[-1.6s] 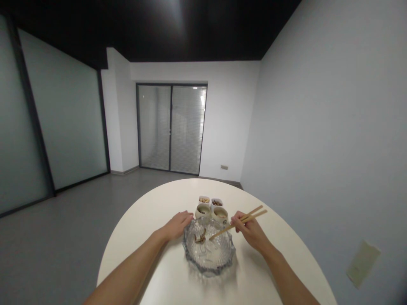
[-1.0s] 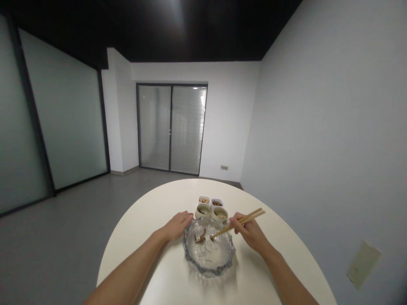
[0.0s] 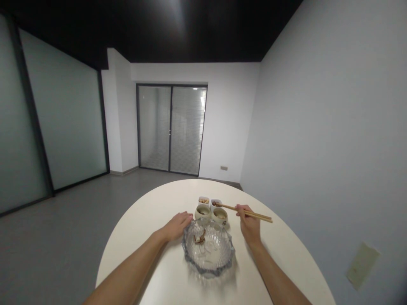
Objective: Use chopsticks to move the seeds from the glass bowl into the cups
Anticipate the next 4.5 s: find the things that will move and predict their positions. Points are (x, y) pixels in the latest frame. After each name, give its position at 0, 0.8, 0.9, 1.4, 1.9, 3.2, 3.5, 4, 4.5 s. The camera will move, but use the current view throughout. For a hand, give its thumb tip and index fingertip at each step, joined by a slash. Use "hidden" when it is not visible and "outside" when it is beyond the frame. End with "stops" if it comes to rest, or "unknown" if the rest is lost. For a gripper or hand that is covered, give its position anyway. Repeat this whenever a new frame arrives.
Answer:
pair of wooden chopsticks: (244, 212) (248, 216) (244, 217) (232, 221) (229, 223) (247, 212) (243, 218) (227, 227) (227, 228)
right hand: (239, 204)/(235, 211) (238, 207)/(234, 214) (234, 210)/(231, 218) (224, 216)/(223, 225) (222, 217)/(222, 229) (239, 203)/(236, 209) (233, 210)/(231, 219) (218, 222)/(221, 233) (217, 223)/(223, 235)

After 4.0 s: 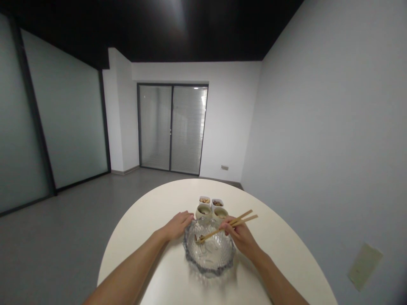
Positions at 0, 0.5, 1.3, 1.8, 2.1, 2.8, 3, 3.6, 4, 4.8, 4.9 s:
pair of wooden chopsticks: (228, 227) (228, 227) (252, 212) (247, 210) (250, 211) (232, 222) (230, 223) (244, 219) (250, 213) stops
right hand: (219, 221)/(222, 232) (218, 223)/(224, 235) (245, 204)/(242, 213) (239, 204)/(238, 212) (241, 204)/(239, 211) (224, 216)/(227, 227) (222, 218)/(225, 228) (232, 211)/(233, 222) (241, 205)/(239, 213) (238, 205)/(236, 211) (237, 206)/(235, 213)

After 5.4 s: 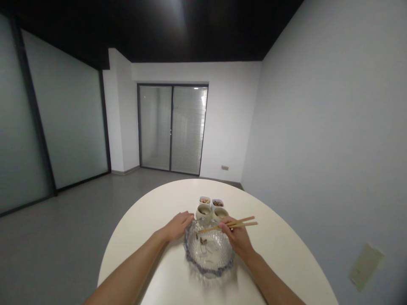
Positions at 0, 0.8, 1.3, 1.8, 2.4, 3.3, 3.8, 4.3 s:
pair of wooden chopsticks: (228, 226) (227, 227) (248, 211) (240, 200) (239, 201) (225, 220) (224, 222) (242, 203)
right hand: (218, 221)/(219, 230) (218, 221)/(220, 232) (237, 203)/(236, 212) (234, 194)/(234, 203) (232, 195)/(231, 201) (216, 216)/(220, 226) (216, 216)/(222, 228) (233, 197)/(236, 211)

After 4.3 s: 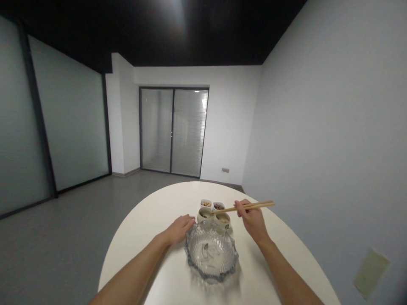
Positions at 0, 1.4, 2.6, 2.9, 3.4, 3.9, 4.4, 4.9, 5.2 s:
pair of wooden chopsticks: (244, 207) (242, 205) (231, 225) (230, 225) (240, 218) (247, 211) (247, 210) (236, 232) (226, 238)
right hand: (235, 200)/(239, 215) (235, 198)/(235, 207) (224, 221)/(227, 228) (224, 220)/(227, 229) (231, 213)/(231, 221) (240, 205)/(238, 211) (240, 204)/(238, 209) (226, 225)/(224, 228) (215, 233)/(219, 238)

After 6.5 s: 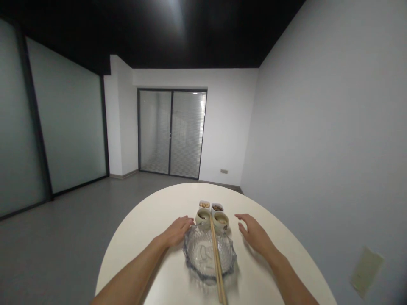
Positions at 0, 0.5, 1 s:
right hand: (240, 223)/(234, 217) (237, 235)/(236, 226) (236, 235)/(237, 226)

